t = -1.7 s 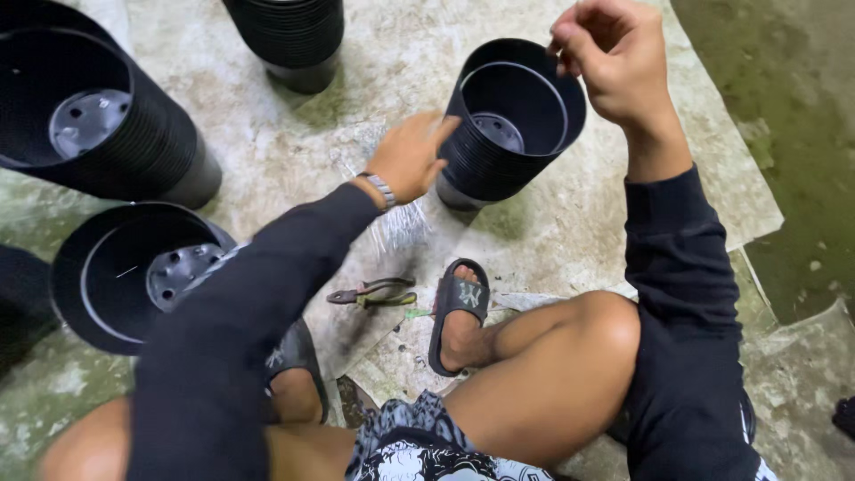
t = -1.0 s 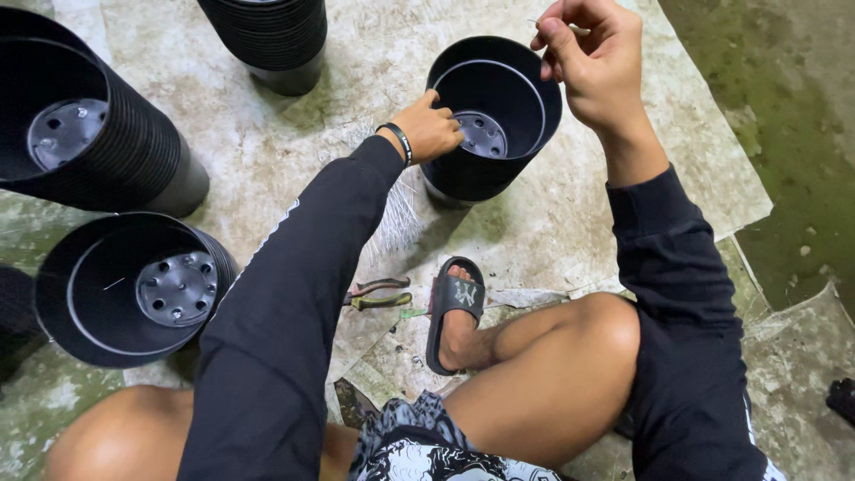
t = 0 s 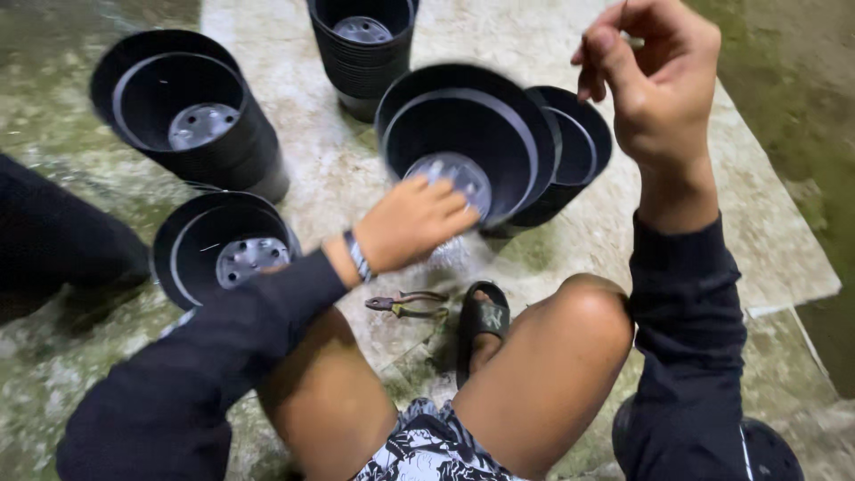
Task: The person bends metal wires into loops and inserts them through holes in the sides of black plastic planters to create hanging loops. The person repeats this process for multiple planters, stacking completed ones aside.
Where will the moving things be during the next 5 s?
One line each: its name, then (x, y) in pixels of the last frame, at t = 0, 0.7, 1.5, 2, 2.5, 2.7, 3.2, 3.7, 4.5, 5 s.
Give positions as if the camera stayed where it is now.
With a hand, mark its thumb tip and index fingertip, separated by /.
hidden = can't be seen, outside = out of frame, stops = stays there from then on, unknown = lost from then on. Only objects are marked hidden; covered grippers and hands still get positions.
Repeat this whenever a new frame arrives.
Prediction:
black plastic planter: (464, 150) (543, 285) (576, 294) (595, 245) (607, 250) (606, 246) (598, 246) (621, 258) (639, 251) (662, 266)
three-strand metal wire hanger: (624, 13) (633, 76) (522, 115) (520, 88) (505, 88) (498, 81) (487, 80) (487, 76) (579, 75) (596, 81)
left hand: (451, 229)/(471, 213) (529, 366)/(545, 324) (414, 208)/(415, 205) (431, 182)/(433, 193) (429, 178)/(433, 188) (419, 178)/(423, 189) (422, 177)/(427, 187) (427, 181)/(429, 195) (474, 199)/(471, 210) (488, 200)/(485, 209)
right hand: (600, 34)/(600, 40) (609, 119)/(610, 123) (615, 194)/(619, 193) (635, 197)/(633, 195) (646, 205)/(642, 203) (643, 197)/(638, 197) (634, 215)/(640, 216) (624, 208)/(631, 209) (616, 153)/(608, 154) (615, 167)/(605, 161)

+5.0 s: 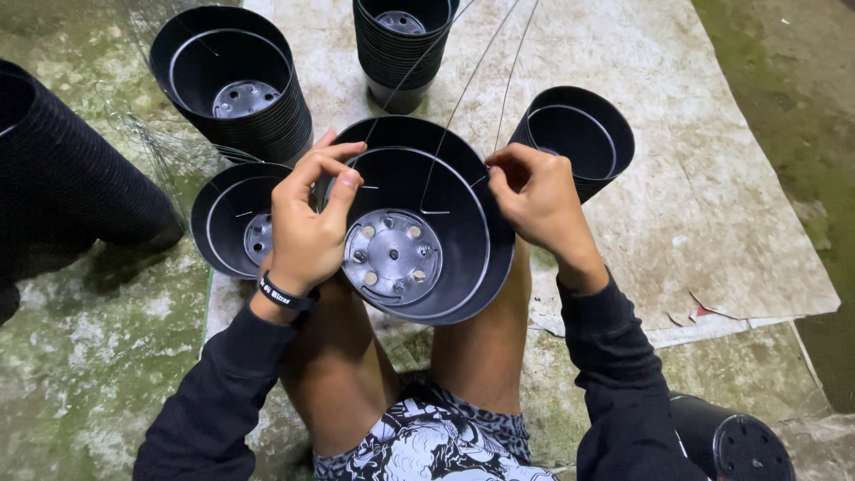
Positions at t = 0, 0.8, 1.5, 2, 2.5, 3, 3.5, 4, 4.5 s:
black plastic planter: (412, 224) (406, 229) (405, 213) (404, 202) (412, 216) (414, 202) (414, 207) (414, 201) (415, 195)
three-strand metal wire hanger: (465, 87) (429, 81) (417, 59) (371, 25) (389, 63) (391, 51) (386, 53) (384, 49) (385, 43)
left hand: (353, 173)/(354, 181) (341, 168)/(344, 179) (305, 134)/(303, 134) (313, 133)/(311, 128) (370, 164)/(368, 157) (366, 158)/(362, 151) stops
right hand: (492, 169)/(490, 163) (468, 175)/(477, 151) (314, 315)/(341, 250) (411, 240)/(412, 212) (466, 218)/(475, 197) (466, 213)/(476, 192) (461, 216)/(469, 197) (459, 210)/(466, 191) (458, 206)/(464, 187)

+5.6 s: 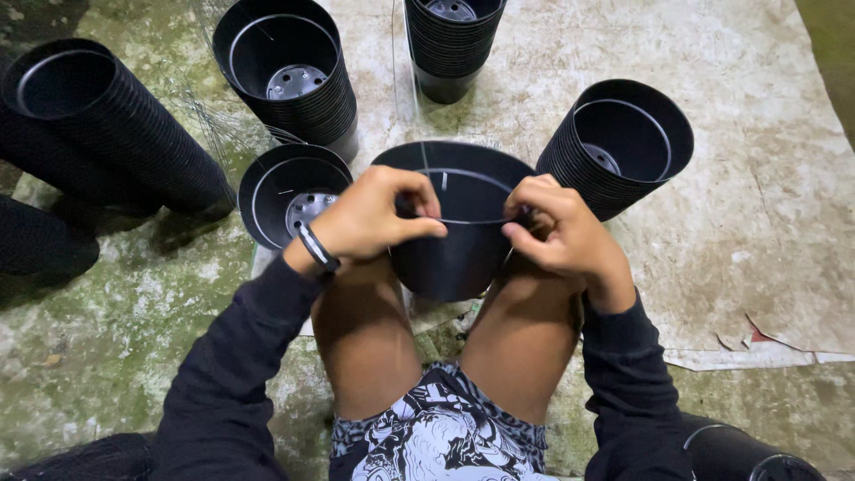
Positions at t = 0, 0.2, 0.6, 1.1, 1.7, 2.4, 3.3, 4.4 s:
black plastic planter: (452, 218) (452, 208) (452, 199) (450, 200) (452, 200) (449, 206) (440, 184) (434, 183)
three-strand metal wire hanger: (417, 107) (426, 91) (421, 76) (423, 77) (403, 96) (376, 106) (434, 74) (426, 64)
right hand: (502, 232)/(507, 215) (478, 246)/(481, 226) (472, 237)/(480, 218) (454, 239)/(459, 218) (453, 239)/(459, 228) (439, 228)/(447, 207) (453, 196)/(453, 186) (439, 152)/(443, 153)

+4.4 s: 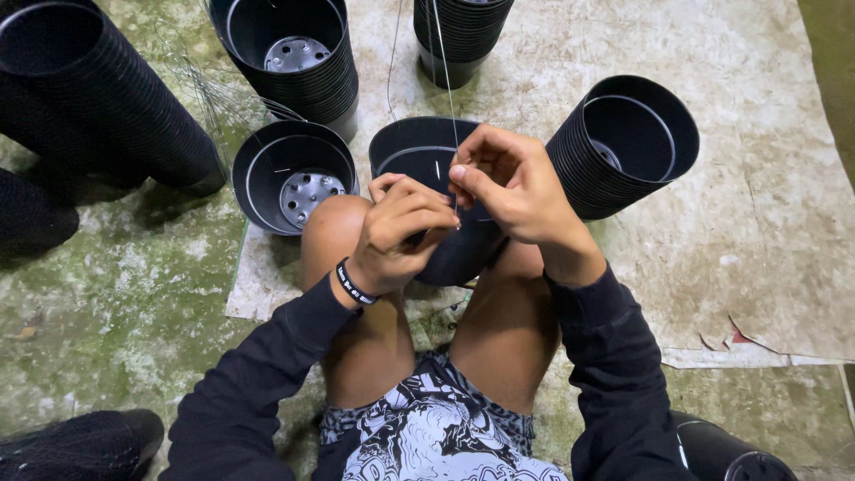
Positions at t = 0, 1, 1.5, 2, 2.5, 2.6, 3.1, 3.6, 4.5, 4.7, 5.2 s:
black plastic planter: (448, 198) (468, 212) (511, 121) (546, 87) (518, 93) (514, 93) (518, 143) (496, 216) (482, 238) (479, 256) (483, 267)
three-strand metal wire hanger: (449, 91) (450, 109) (482, 57) (494, 35) (440, 60) (433, 61) (483, 109) (455, 127) (534, 150) (535, 160) (543, 178)
left hand: (447, 230)/(451, 227) (464, 237)/(469, 227) (472, 135)/(464, 129) (479, 105)/(471, 116) (450, 125)/(442, 132) (448, 128)/(437, 135) (435, 137)/(441, 133) (428, 153)/(439, 163) (500, 226)/(492, 214) (502, 259)/(493, 246) (500, 268)/(498, 259)
right hand: (455, 172)/(459, 173) (507, 257)/(502, 233) (505, 185)/(515, 176) (500, 154)/(506, 154) (476, 164)/(479, 166) (473, 167)/(476, 169) (492, 203)/(498, 200) (578, 191)/(576, 205) (508, 197)/(510, 199) (502, 232)/(504, 234) (509, 248)/(506, 249)

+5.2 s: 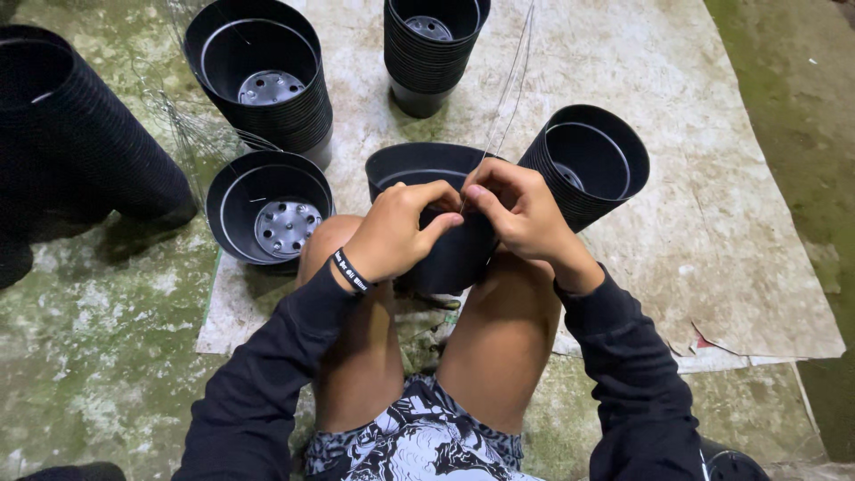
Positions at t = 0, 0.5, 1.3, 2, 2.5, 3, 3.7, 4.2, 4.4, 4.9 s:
black plastic planter: (438, 218) (438, 233) (433, 234) (445, 243) (451, 182) (482, 100) (472, 84) (435, 128) (414, 193) (432, 225)
three-strand metal wire hanger: (510, 88) (517, 96) (498, 90) (509, 114) (473, 78) (476, 43) (427, 44) (390, 84) (371, 156) (390, 129)
left hand: (460, 216)/(457, 206) (467, 216)/(464, 207) (455, 224)/(456, 194) (454, 233)/(469, 220) (444, 164)/(436, 161) (431, 103)/(420, 96) (415, 115)/(406, 123) (374, 123)/(366, 120) (363, 156)/(365, 145) (363, 91)/(385, 98)
right hand: (471, 193)/(468, 195) (478, 196)/(477, 196) (460, 184)/(460, 191) (500, 253)/(494, 231) (488, 204)/(492, 186) (459, 154)/(463, 150) (438, 154)/(442, 155) (459, 210)/(431, 189) (501, 212)/(462, 171) (466, 271)/(452, 248)

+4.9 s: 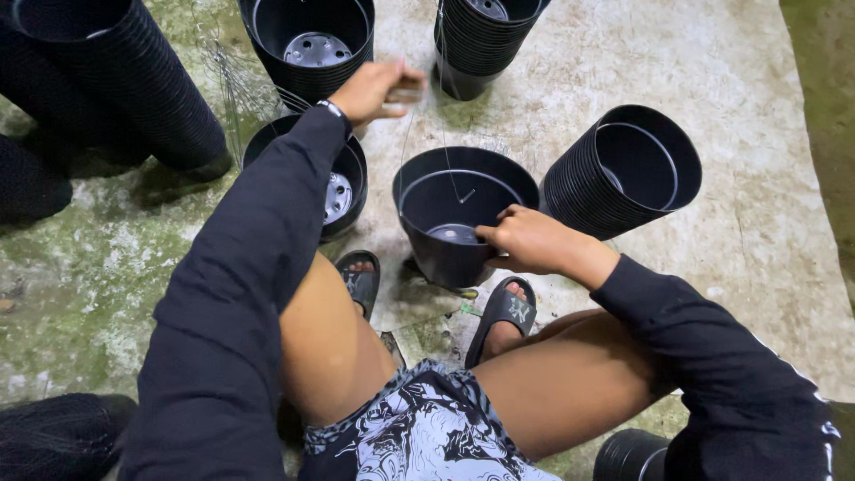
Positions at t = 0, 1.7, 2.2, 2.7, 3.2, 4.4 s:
black plastic planter: (464, 214) (363, 106) (281, 129) (291, 150) (312, 130) (312, 130)
three-strand metal wire hanger: (434, 107) (332, 64) (250, 68) (234, 69) (229, 87) hidden
left hand: (412, 63)/(432, 74) (249, 57)/(232, 57) (229, 52)/(213, 50) (227, 59)/(212, 55) (185, 78)/(168, 55) (447, 99)/(449, 105)
right hand: (492, 266)/(481, 240) (389, 207)/(376, 190) (331, 230)/(308, 210) (315, 231)/(307, 221) (325, 243)/(313, 224) (432, 142)/(437, 143)

